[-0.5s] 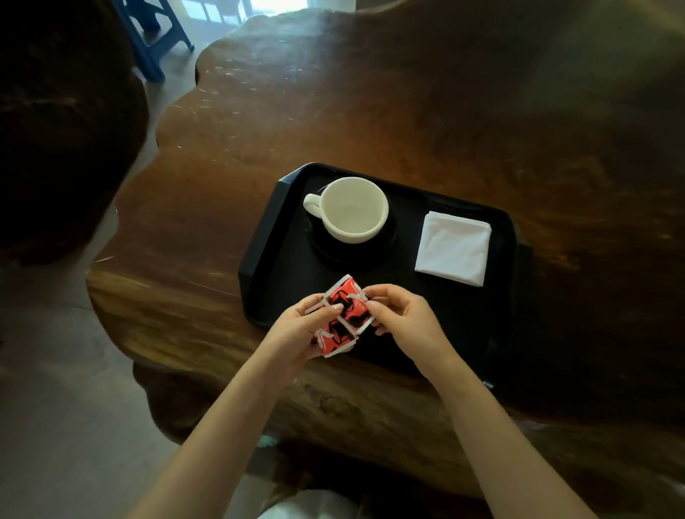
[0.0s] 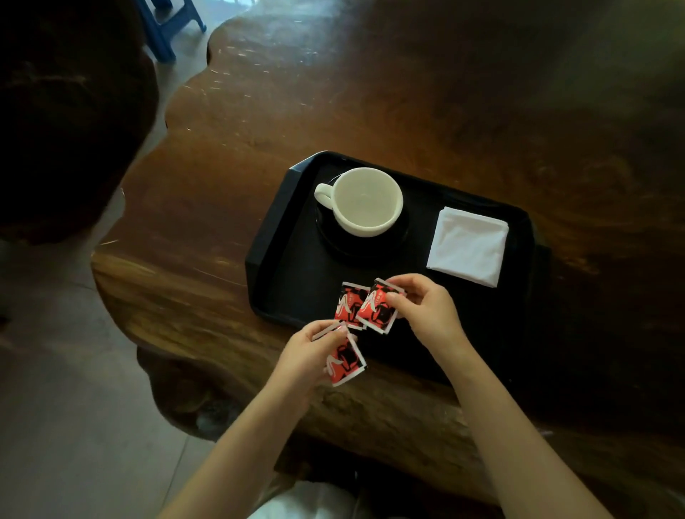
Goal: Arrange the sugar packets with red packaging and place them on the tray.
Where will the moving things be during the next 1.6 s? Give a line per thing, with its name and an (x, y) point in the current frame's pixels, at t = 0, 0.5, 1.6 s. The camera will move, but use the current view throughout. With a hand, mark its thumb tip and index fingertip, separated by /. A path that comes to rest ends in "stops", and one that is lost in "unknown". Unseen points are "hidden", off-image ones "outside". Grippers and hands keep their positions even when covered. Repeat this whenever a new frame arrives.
red sugar packet: (341, 357) (337, 343) (387, 313)
left hand: (347, 331)/(348, 325) (331, 331)/(337, 320) (357, 324)/(349, 279)
right hand: (385, 292)/(384, 280) (374, 297)/(377, 279) (376, 320)/(400, 279)

